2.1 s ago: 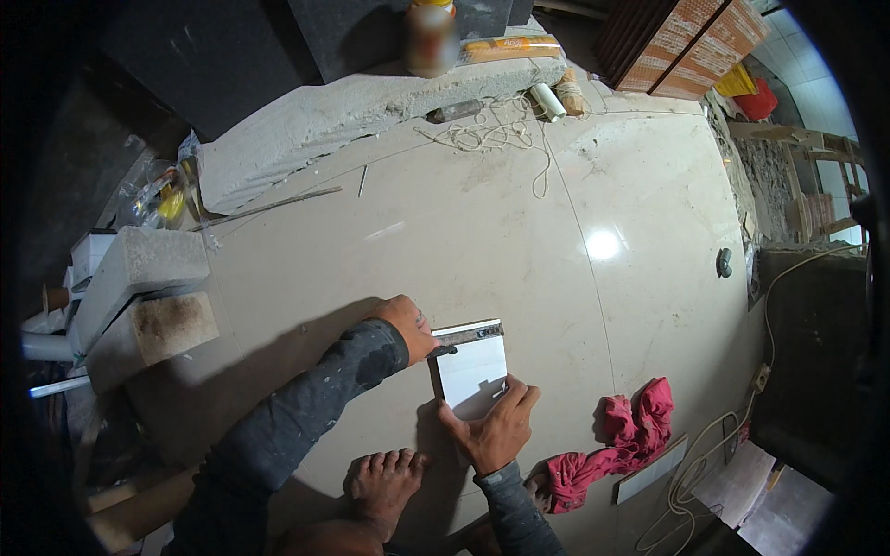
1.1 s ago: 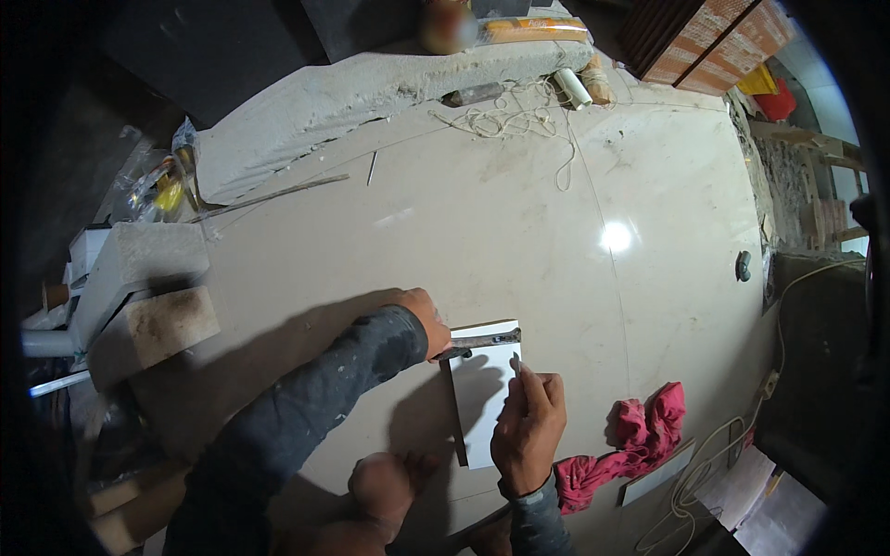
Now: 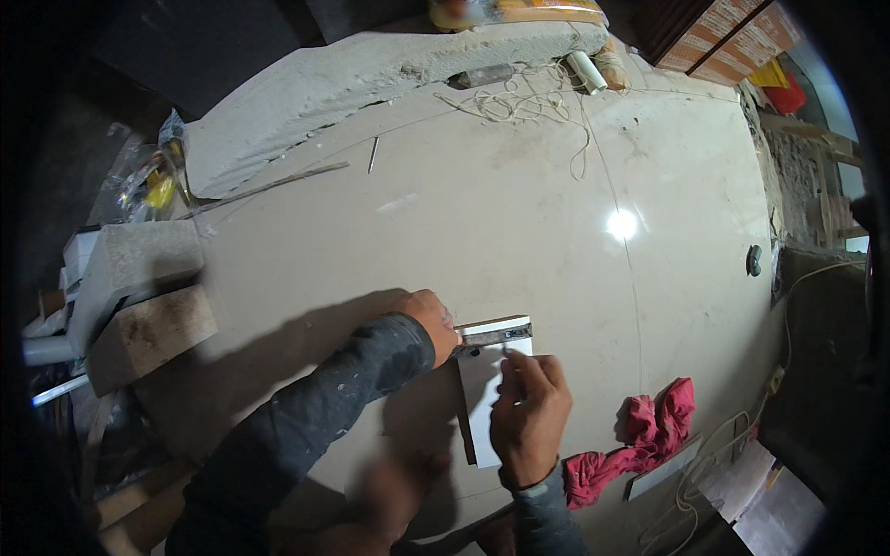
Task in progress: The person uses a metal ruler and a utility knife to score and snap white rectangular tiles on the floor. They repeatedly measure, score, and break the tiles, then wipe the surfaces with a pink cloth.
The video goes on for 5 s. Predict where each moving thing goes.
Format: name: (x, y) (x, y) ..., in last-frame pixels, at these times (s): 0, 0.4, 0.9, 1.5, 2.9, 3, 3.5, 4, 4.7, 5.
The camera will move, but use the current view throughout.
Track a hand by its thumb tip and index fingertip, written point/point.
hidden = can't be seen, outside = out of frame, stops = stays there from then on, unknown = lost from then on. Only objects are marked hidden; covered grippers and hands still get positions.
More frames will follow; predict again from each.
thin utility knife blade: (505, 352) (482, 351) (476, 349) (475, 351) (475, 351) (475, 350) (474, 349) (475, 348) (492, 357) hidden
right hand: (514, 367)/(514, 353) (484, 365)/(487, 366) (477, 364)/(482, 366) (475, 364)/(478, 367) (479, 360)/(482, 370) (479, 360)/(482, 369) (478, 361)/(483, 371) (477, 361)/(482, 368) (492, 372)/(501, 375) (472, 422)/(535, 397)

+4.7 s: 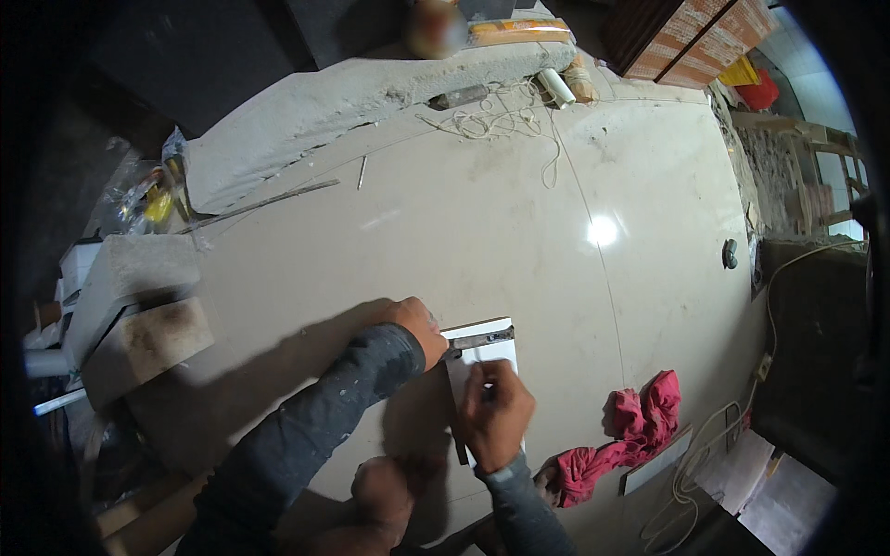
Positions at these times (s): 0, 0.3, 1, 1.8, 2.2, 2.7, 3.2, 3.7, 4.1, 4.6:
white rectangular tile: (487, 356) (487, 390) (490, 290) (484, 295) stops
metal caliper ruler: (477, 339) (472, 332) (422, 316) (485, 366) stops
thin utility knife blade: (478, 357) hidden hidden (543, 367) (534, 365) (535, 360) (514, 378) (481, 385) (472, 382) (469, 383)
left hand: (441, 340)/(424, 340) (440, 338)/(427, 342) (397, 334)/(398, 345) (456, 371)/(441, 374) (454, 370)/(439, 374) (453, 366)/(437, 367) stops
right hand: (479, 371)/(488, 374) (463, 422)/(522, 396) (455, 325)/(523, 310) (524, 372)/(528, 363) (516, 367)/(522, 363) (522, 360)/(521, 366) (515, 391)/(510, 394) (479, 400)/(481, 405) (469, 396)/(475, 400) (461, 401)/(471, 402)

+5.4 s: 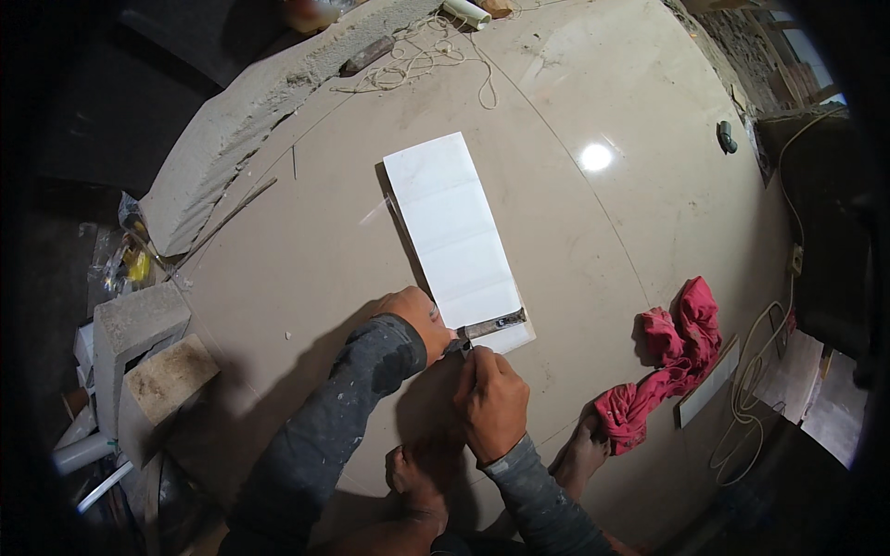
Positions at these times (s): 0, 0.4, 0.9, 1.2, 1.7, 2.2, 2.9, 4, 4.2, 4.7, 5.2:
white rectangular tile: (455, 240) (455, 240) (455, 240) (455, 240) (455, 240) (455, 240) (444, 227) (717, 379) (714, 381) (760, 417) (760, 417)
metal caliper ruler: (484, 328) (485, 322) (485, 321) (486, 321) (487, 320) (487, 318) (478, 347) (464, 345) (463, 341) (480, 367) hidden
thin utility knife blade: (469, 343) (468, 338) (468, 335) (469, 336) (470, 335) (470, 330) hidden hidden hidden hidden (516, 311)
pink cloth: (673, 368) (673, 368) (673, 368) (673, 368) (673, 368) (673, 368) (673, 368) (673, 368) (673, 368) (653, 365) (567, 306)
left hand: (450, 334)/(430, 336) (448, 326)/(429, 326) (448, 323)/(430, 327) (444, 323)/(432, 322) (445, 319)/(432, 326) (447, 320)/(432, 323) (448, 358)/(447, 351) (430, 354)/(421, 357) (434, 347)/(422, 350) (443, 358)/(442, 335) (475, 409)/(485, 377)
right hand: (466, 366)/(472, 365) (467, 357)/(474, 358) (470, 362)/(473, 364) (472, 356)/(474, 360) (473, 353)/(475, 358) (475, 350)/(477, 354) (444, 266)/(504, 225) (695, 370)/(698, 396) (700, 369)/(704, 391) (661, 305)/(700, 296) (525, 346)/(506, 298)

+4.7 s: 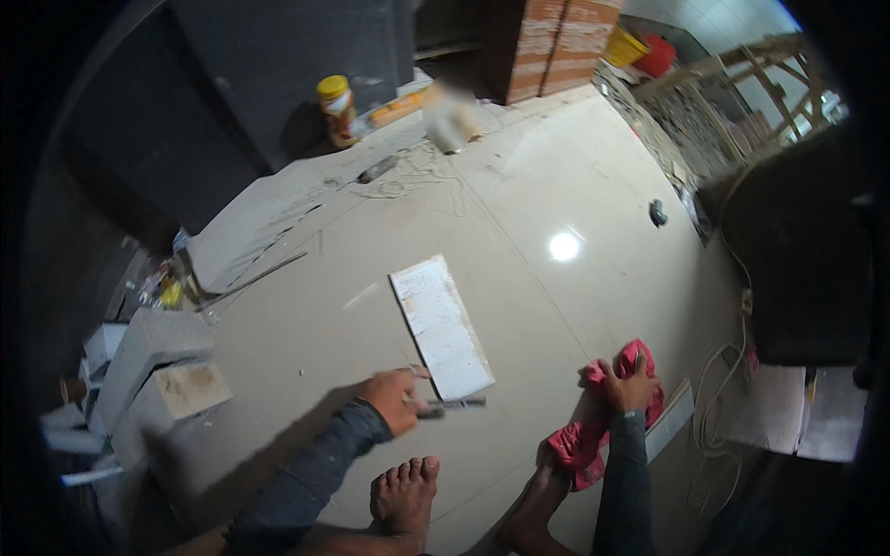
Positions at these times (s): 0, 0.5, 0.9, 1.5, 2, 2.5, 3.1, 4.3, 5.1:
white rectangular tile: (441, 328) (441, 328) (424, 295) (433, 310) (445, 331) (444, 326) (447, 338) (443, 355) (455, 371)
metal caliper ruler: (451, 406) hidden hidden hidden (468, 399) (468, 399) (468, 399) (420, 445) (427, 343)
thin utility knife blade: hidden (476, 362) (467, 367) (456, 372) (411, 262) (430, 197) (431, 304) (450, 402) (491, 465)
pink cloth: (601, 410) (506, 349) (496, 320) (495, 315) (469, 234) (480, 209) (505, 265) (522, 332) (539, 385)
left hand: (422, 403)/(422, 386) (448, 452)/(457, 429) (462, 434)/(460, 423) (457, 431)/(463, 414) (446, 435)/(450, 430) (445, 427)/(456, 411) (440, 421)/(458, 401) (431, 438)/(430, 414) (401, 340)/(423, 316)
right hand: (608, 365)/(644, 353) (484, 388)/(469, 353) (443, 350)/(418, 332) (470, 372)/(460, 349) (413, 274)/(421, 260) (413, 225)/(427, 218) (451, 313)/(443, 289) (457, 408)/(440, 387) (506, 464)/(482, 441)

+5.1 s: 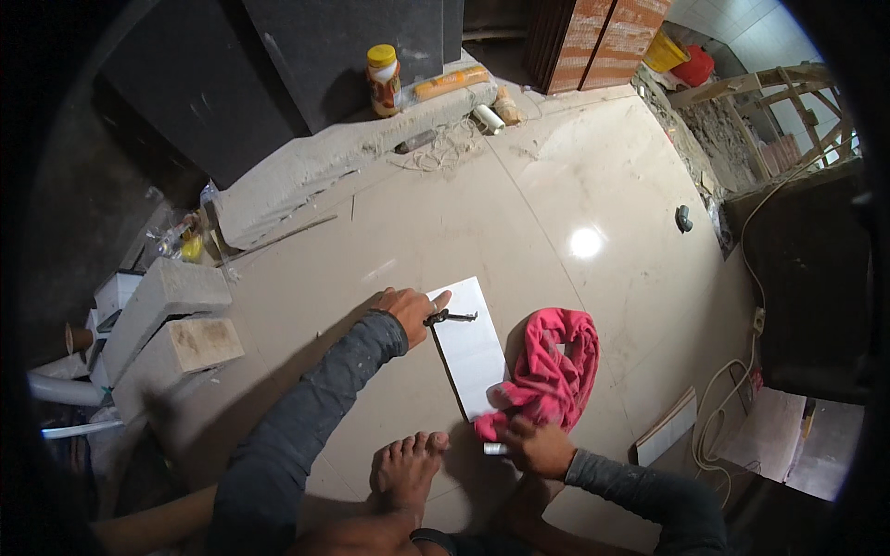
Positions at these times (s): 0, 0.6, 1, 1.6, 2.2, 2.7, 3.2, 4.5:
metal caliper ruler: (449, 317) (440, 303) (433, 329) (454, 312) (447, 316) stops
thin utility knife blade: (495, 448) (516, 404) (474, 394) (472, 397) (474, 399) (511, 319) (502, 305) (506, 304)
pink cloth: (552, 373) (589, 382) stops
left hand: (421, 313)/(446, 292) (414, 306)/(419, 301) (410, 337)/(406, 343) (433, 320)/(419, 316) (417, 319)/(406, 319) (422, 326)/(406, 323) (410, 338)/(405, 327) (422, 326)/(415, 329)
right hand: (510, 448)/(489, 422) (501, 422)/(536, 386) (458, 414)/(504, 381) (455, 417)/(505, 386) (452, 417)/(506, 393) (483, 323)/(496, 319) (479, 305)/(486, 310) (481, 306)/(486, 312)

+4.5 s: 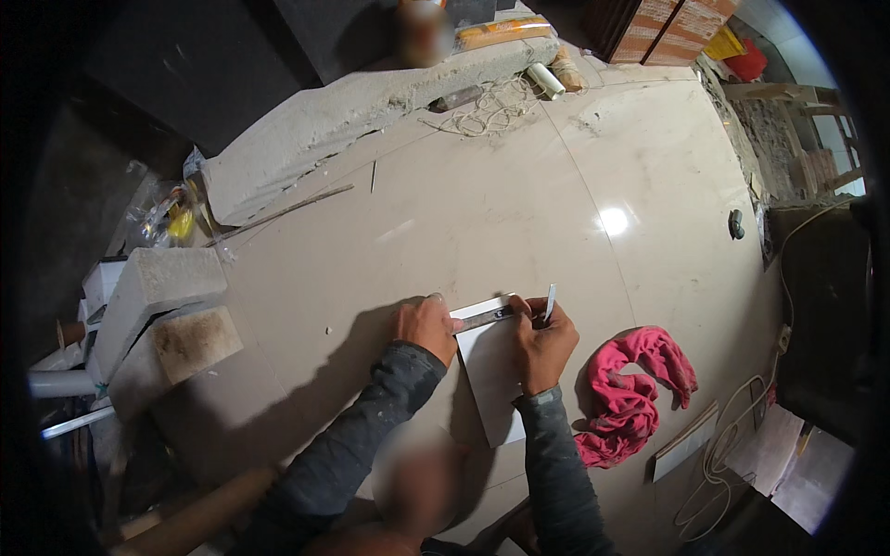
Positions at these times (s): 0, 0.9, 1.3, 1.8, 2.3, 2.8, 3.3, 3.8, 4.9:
thin utility knife blade: (549, 302) (509, 327) (480, 328) (472, 329) stops
right hand: (521, 302)/(526, 308) (511, 342)/(511, 361) (480, 347)/(488, 351) (477, 346)/(477, 346) (477, 349)/(476, 349) (475, 349)/(477, 355) stops

